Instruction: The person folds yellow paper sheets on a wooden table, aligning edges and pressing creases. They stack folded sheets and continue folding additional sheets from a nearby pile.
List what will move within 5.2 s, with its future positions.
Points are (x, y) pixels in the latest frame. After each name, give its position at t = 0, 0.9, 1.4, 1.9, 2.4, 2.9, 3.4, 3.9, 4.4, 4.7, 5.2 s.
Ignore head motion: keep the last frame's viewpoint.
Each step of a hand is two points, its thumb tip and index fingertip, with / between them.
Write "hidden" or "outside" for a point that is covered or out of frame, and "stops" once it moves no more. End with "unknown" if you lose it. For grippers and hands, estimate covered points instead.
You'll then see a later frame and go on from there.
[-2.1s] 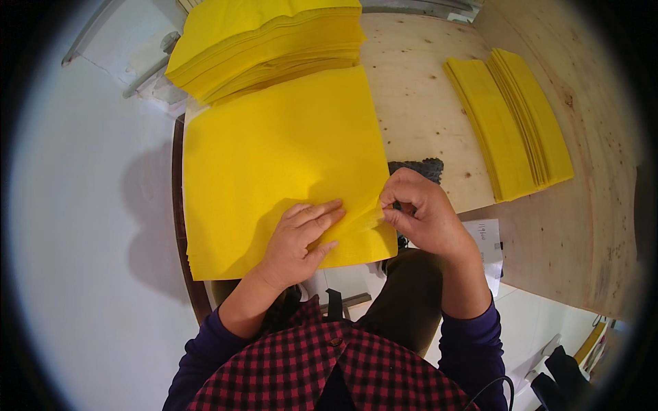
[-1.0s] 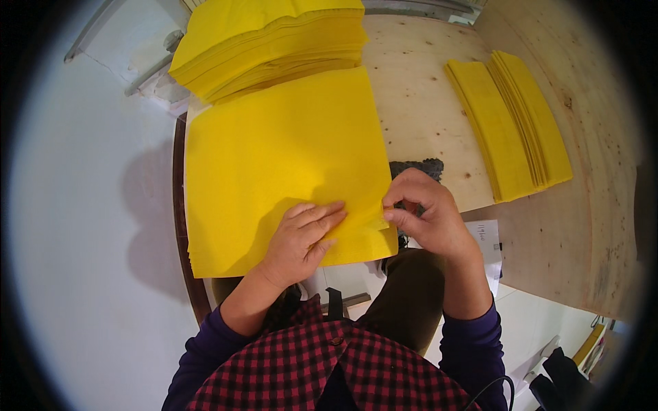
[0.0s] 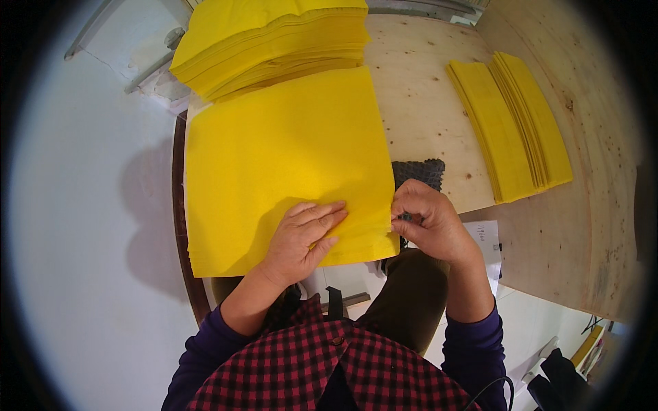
left hand: (336, 238)/(343, 212) (334, 238)/(343, 213) (336, 238)/(343, 213) (338, 252)/(347, 215) (331, 238)/(343, 213) (336, 238)/(341, 213) (334, 235)/(342, 213) (336, 235)/(343, 211) stops
right hand: (392, 225)/(394, 218) (390, 237)/(389, 221) (389, 235)/(390, 221) (390, 221)/(389, 213) (392, 240)/(394, 228) (395, 253)/(396, 229) (407, 205)/(415, 192) (418, 213)/(418, 199) (390, 243)/(391, 232) stops

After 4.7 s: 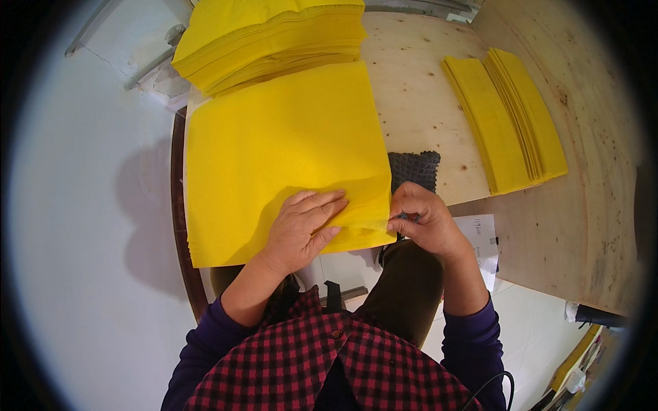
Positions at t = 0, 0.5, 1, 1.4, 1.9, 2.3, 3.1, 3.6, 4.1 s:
right hand: (386, 228)/(389, 217) (386, 227)/(389, 219) (387, 212)/(390, 203) (388, 228)/(390, 219) (385, 217)/(390, 209) (394, 222)/(398, 210) (385, 215)/(390, 208) (386, 207)/(391, 200) (389, 228)/(392, 218)

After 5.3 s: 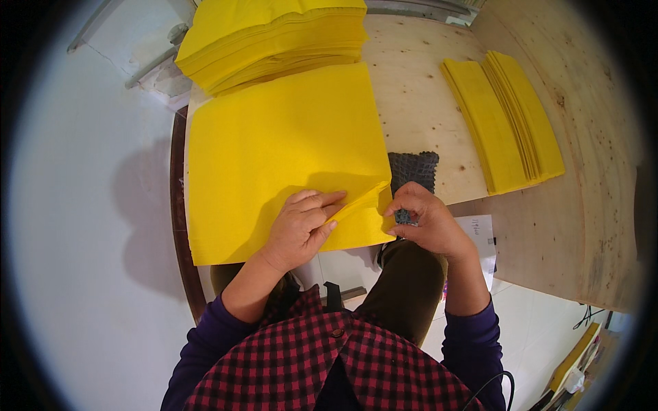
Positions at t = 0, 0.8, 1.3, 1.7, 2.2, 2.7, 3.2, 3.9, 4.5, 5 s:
left hand: (334, 226)/(338, 211) (334, 226)/(338, 210) (333, 225)/(339, 209) (333, 225)/(339, 209) (333, 225)/(340, 208) (336, 229)/(344, 208) (335, 237)/(346, 211) (337, 235)/(345, 213) (336, 228)/(342, 212) (341, 244)/(347, 213)
right hand: (393, 227)/(394, 215) (389, 227)/(388, 218) (406, 185)/(412, 180) (406, 184)/(409, 177) (402, 216)/(403, 206) (388, 222)/(393, 215) (388, 214)/(393, 208) (384, 208)/(388, 203) (390, 227)/(392, 218) (387, 217)/(390, 209)

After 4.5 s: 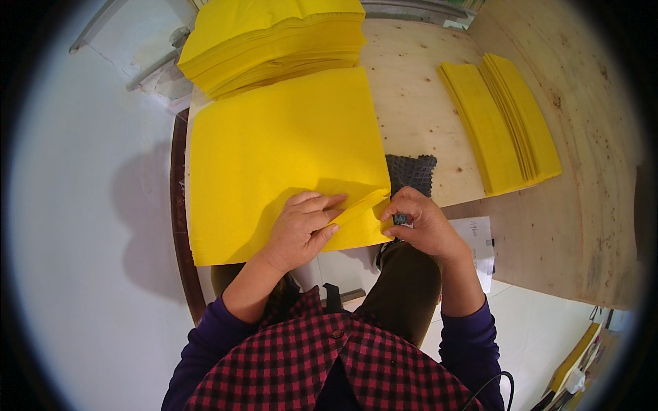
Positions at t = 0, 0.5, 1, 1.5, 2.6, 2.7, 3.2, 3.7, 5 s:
left hand: (335, 229)/(341, 213) (340, 245)/(346, 214) (335, 232)/(342, 215) (335, 229)/(334, 218) (333, 230)/(339, 216) (334, 231)/(340, 215) (337, 231)/(343, 213) (335, 234)/(339, 217) (335, 230)/(327, 224)
right hand: (388, 228)/(390, 219) (385, 217)/(388, 209) (393, 215)/(397, 208) (387, 225)/(389, 218) (390, 228)/(392, 214) (388, 234)/(389, 218) (382, 219)/(387, 211) (387, 202)/(390, 200) (387, 229)/(388, 221)

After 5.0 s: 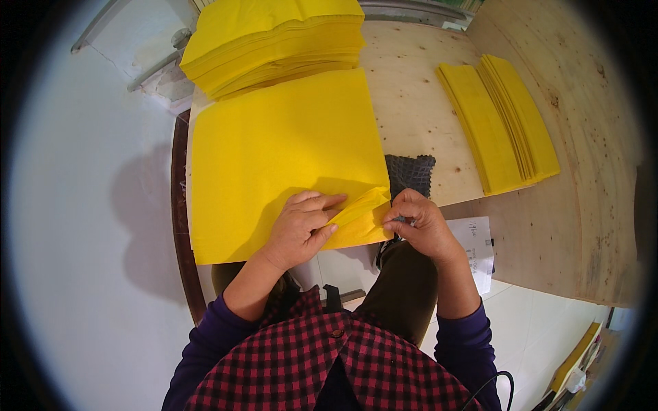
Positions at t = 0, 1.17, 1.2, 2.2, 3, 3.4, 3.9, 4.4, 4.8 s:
left hand: (335, 229)/(327, 223) (333, 228)/(335, 217) (333, 228)/(335, 217) (305, 242)/(313, 215) (333, 231)/(346, 209) (333, 223)/(339, 214) (334, 223)/(339, 211) (336, 232)/(341, 213) (333, 224)/(336, 217)
right hand: (386, 228)/(387, 220) (384, 214)/(388, 212) (385, 215)/(389, 213) (377, 217)/(370, 208) (383, 212)/(378, 197) (390, 234)/(391, 218) (386, 226)/(390, 219) (381, 208)/(384, 201) (389, 228)/(392, 219)

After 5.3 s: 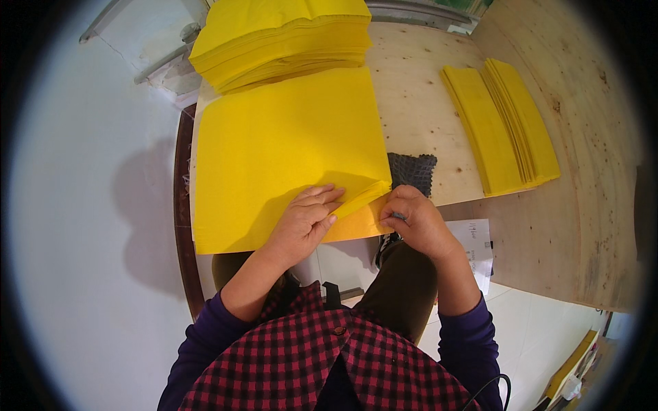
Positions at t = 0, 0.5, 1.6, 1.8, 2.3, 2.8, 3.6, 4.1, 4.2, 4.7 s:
right hand: (386, 224)/(389, 217) (388, 224)/(388, 216) (385, 215)/(385, 213) (384, 213)/(385, 211) (383, 211)/(383, 207) (383, 207)/(383, 204) (381, 196)/(385, 192) (382, 215)/(384, 161) (373, 214)/(373, 173) (381, 213)/(379, 201)

